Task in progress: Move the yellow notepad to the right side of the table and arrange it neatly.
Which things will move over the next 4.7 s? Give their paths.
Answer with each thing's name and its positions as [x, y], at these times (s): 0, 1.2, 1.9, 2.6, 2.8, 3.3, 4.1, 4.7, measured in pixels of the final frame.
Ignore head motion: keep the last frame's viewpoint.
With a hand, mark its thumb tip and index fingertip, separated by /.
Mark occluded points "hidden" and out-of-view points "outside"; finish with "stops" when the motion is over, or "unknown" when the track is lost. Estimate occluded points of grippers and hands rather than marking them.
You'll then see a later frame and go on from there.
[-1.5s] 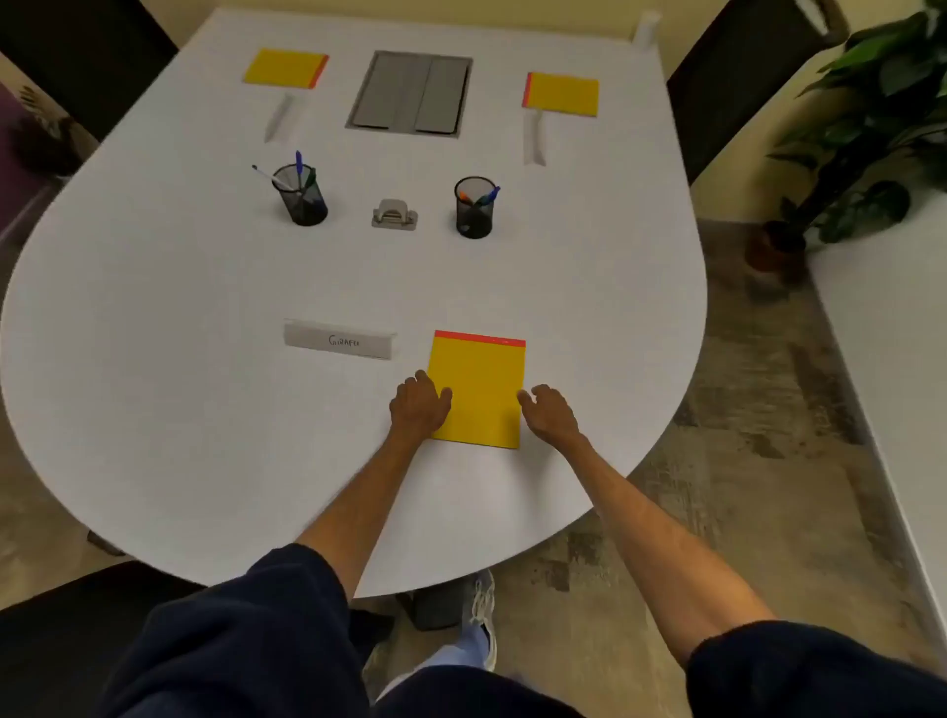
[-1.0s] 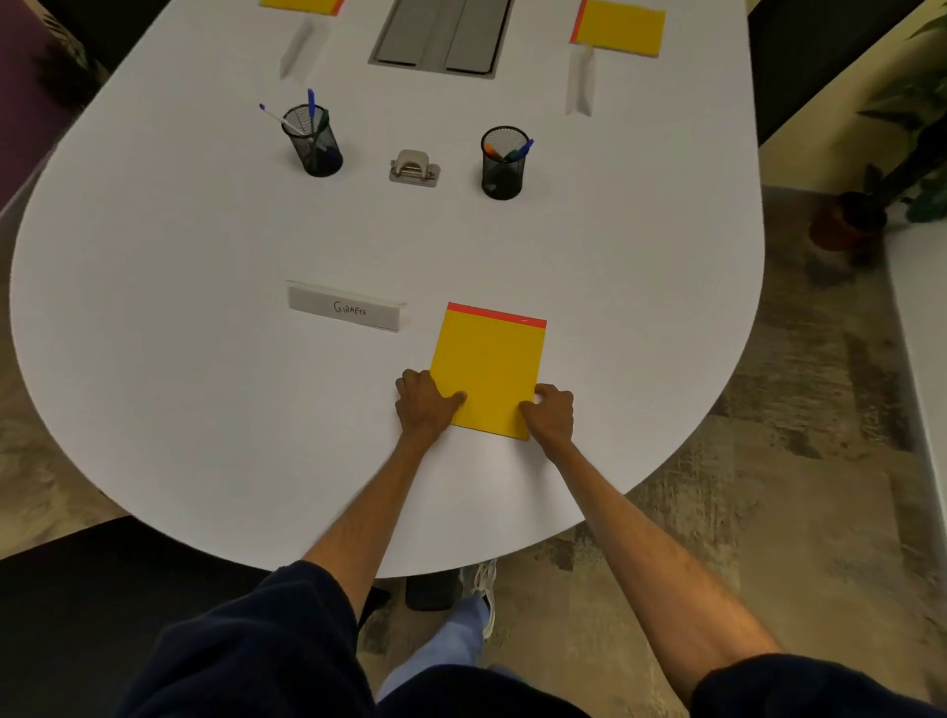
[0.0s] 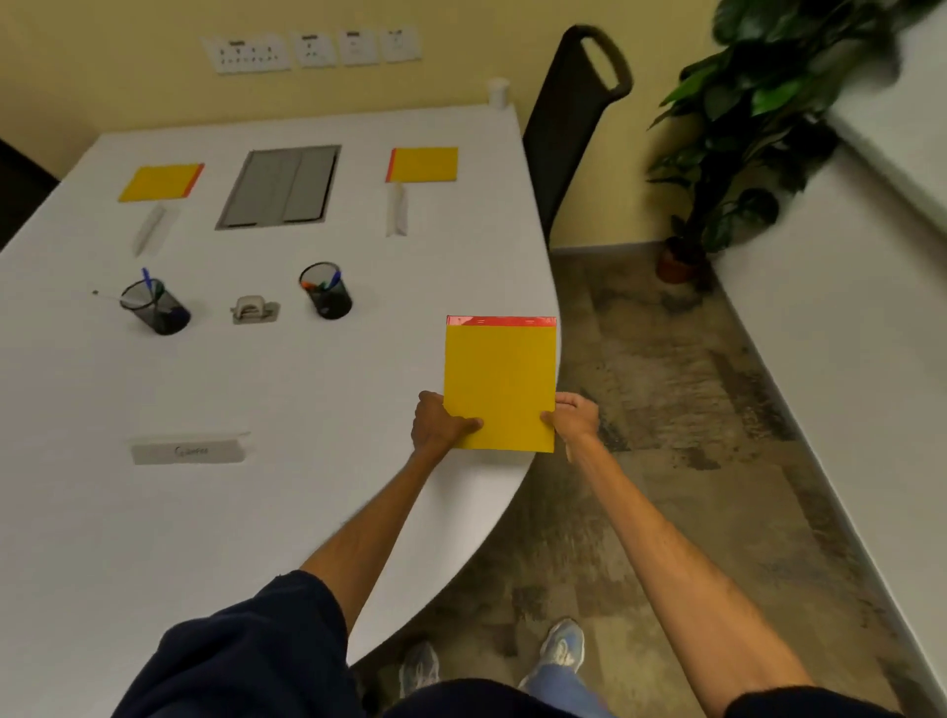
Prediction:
yellow notepad with red strip: [500, 383] [661, 77] [627, 1] outside outside [446, 37] [436, 109] [434, 117]
left hand: [486, 418]/[443, 404] [652, 99]/[617, 88] [619, 12]/[603, 20] outside/[522, 2] outside/[491, 9] [461, 42]/[445, 47] [450, 112]/[441, 116] [450, 124]/[435, 131]
right hand: [544, 418]/[547, 405] [703, 103]/[706, 91] [670, 7]/outside outside outside [472, 27]/[466, 12] [452, 101]/[443, 92] [448, 116]/[433, 110]

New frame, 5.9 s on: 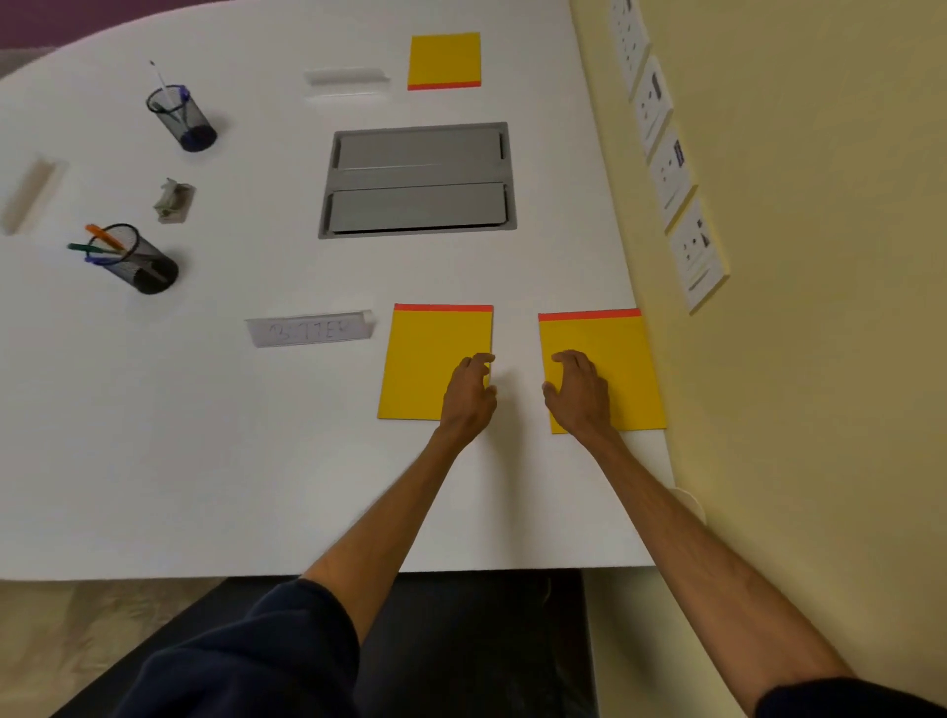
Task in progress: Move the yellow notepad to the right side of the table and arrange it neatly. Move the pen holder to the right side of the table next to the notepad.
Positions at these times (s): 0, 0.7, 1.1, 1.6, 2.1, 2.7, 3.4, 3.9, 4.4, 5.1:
yellow notepad with red strip: [436, 361] [438, 361] [441, 361] [439, 372] [452, 369] [528, 357] [578, 374] [594, 370] stops
left hand: [489, 389]/[490, 358] [368, 390]/[371, 367] [364, 406]/[365, 378] [395, 419]/[383, 402] [390, 423]/[386, 397] [486, 417]/[475, 394] [533, 424]/[527, 403] [558, 421]/[550, 402] [562, 418]/[545, 385] [392, 315]/[378, 297]
right hand: [549, 384]/[558, 359] [461, 394]/[476, 363] [455, 398]/[491, 378] [448, 413]/[487, 389] [460, 417]/[499, 394] [554, 401]/[588, 349] [607, 416]/[626, 377] [616, 412]/[619, 376] [610, 413]/[618, 378] [473, 293]/[479, 275]

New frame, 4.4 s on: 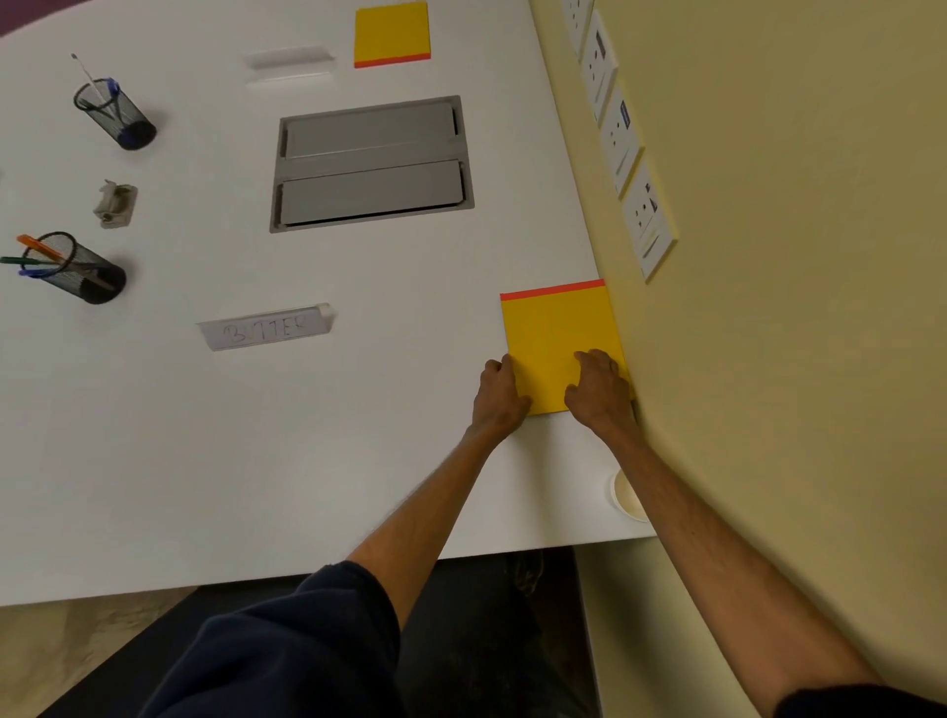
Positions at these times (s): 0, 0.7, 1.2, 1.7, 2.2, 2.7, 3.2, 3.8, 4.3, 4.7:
left hand: [528, 399]/[510, 366] [327, 307]/[314, 290] outside/[1, 425] outside outside outside outside outside outside outside
right hand: [576, 389]/[584, 354] [412, 277]/[421, 258] [128, 382]/[162, 351] outside outside outside outside outside outside outside

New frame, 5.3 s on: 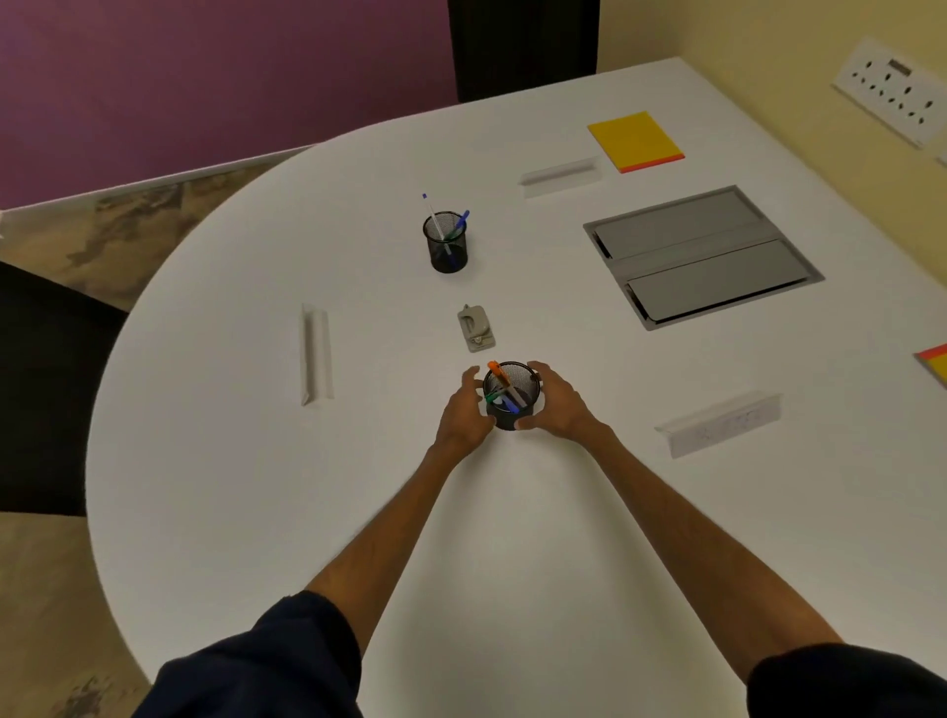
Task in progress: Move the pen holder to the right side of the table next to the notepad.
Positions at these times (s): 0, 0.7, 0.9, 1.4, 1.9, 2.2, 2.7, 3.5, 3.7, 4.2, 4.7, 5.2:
black mesh pen holder with colored pens: [511, 395] [529, 427] [553, 454] [682, 598] outside outside outside outside outside outside outside outside
left hand: [501, 412]/[479, 371] [519, 463]/[502, 415] [536, 502]/[524, 444] [654, 670]/[659, 580] outside outside outside outside outside outside outside outside
right hand: [512, 427]/[529, 373] [527, 468]/[550, 405] [548, 507]/[582, 435] [666, 692]/[742, 599] outside outside outside outside outside outside outside outside

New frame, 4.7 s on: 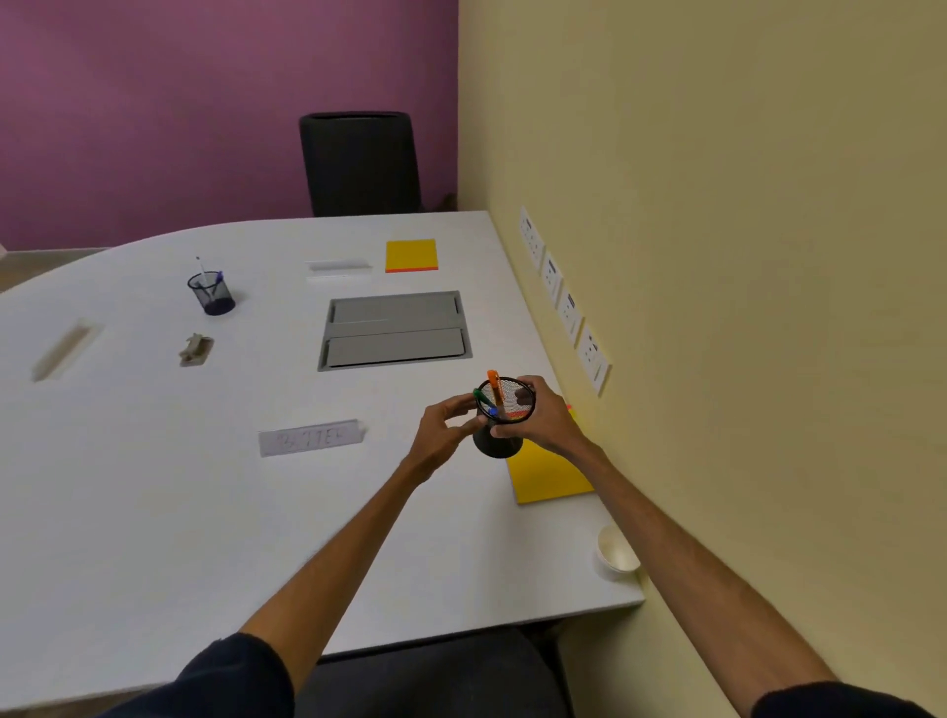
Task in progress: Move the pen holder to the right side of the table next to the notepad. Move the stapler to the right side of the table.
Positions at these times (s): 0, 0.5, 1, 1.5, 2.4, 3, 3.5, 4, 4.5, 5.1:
black mesh pen holder with colored pens: [502, 416] [514, 374] [517, 338] stops
left hand: [485, 416]/[477, 396] [468, 412]/[430, 388] [450, 401]/[433, 381] [453, 391]/[437, 377] [450, 419]/[435, 409] [383, 430]/[371, 420] [235, 442]/[219, 428] [103, 527]/[79, 515] outside outside
right hand: [492, 433]/[517, 384] [499, 374]/[531, 349] [501, 330]/[534, 319] [499, 333]/[531, 319] [502, 361]/[512, 357] [430, 407]/[436, 404] [317, 434]/[327, 421] [178, 474]/[200, 454] outside/[10, 486] outside

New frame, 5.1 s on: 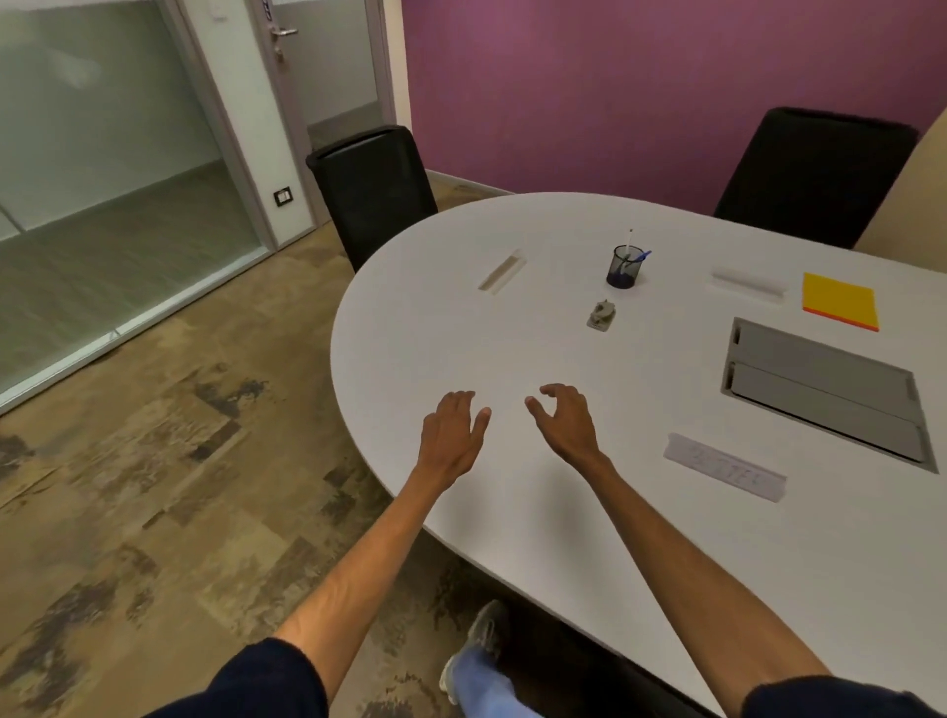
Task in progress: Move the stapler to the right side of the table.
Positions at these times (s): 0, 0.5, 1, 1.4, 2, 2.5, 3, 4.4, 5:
small gray metal stapler: [601, 314] [601, 314] [601, 314] [601, 314] [601, 314] [600, 315] [585, 317] [648, 387] [805, 618]
left hand: [484, 409]/[470, 395] [484, 334]/[477, 329] [513, 325]/[511, 313] [539, 312]/[537, 302] [580, 311]/[589, 288] [584, 316]/[599, 302] [581, 321]/[575, 304] [640, 375]/[643, 367] [796, 599]/[798, 564]
right hand: [530, 399]/[542, 394] [544, 344]/[556, 349] [566, 332]/[581, 340] [575, 317]/[596, 325] [574, 321]/[616, 323] [588, 323]/[612, 323] [586, 331]/[601, 322] [655, 392]/[674, 396] [827, 642]/[871, 648]

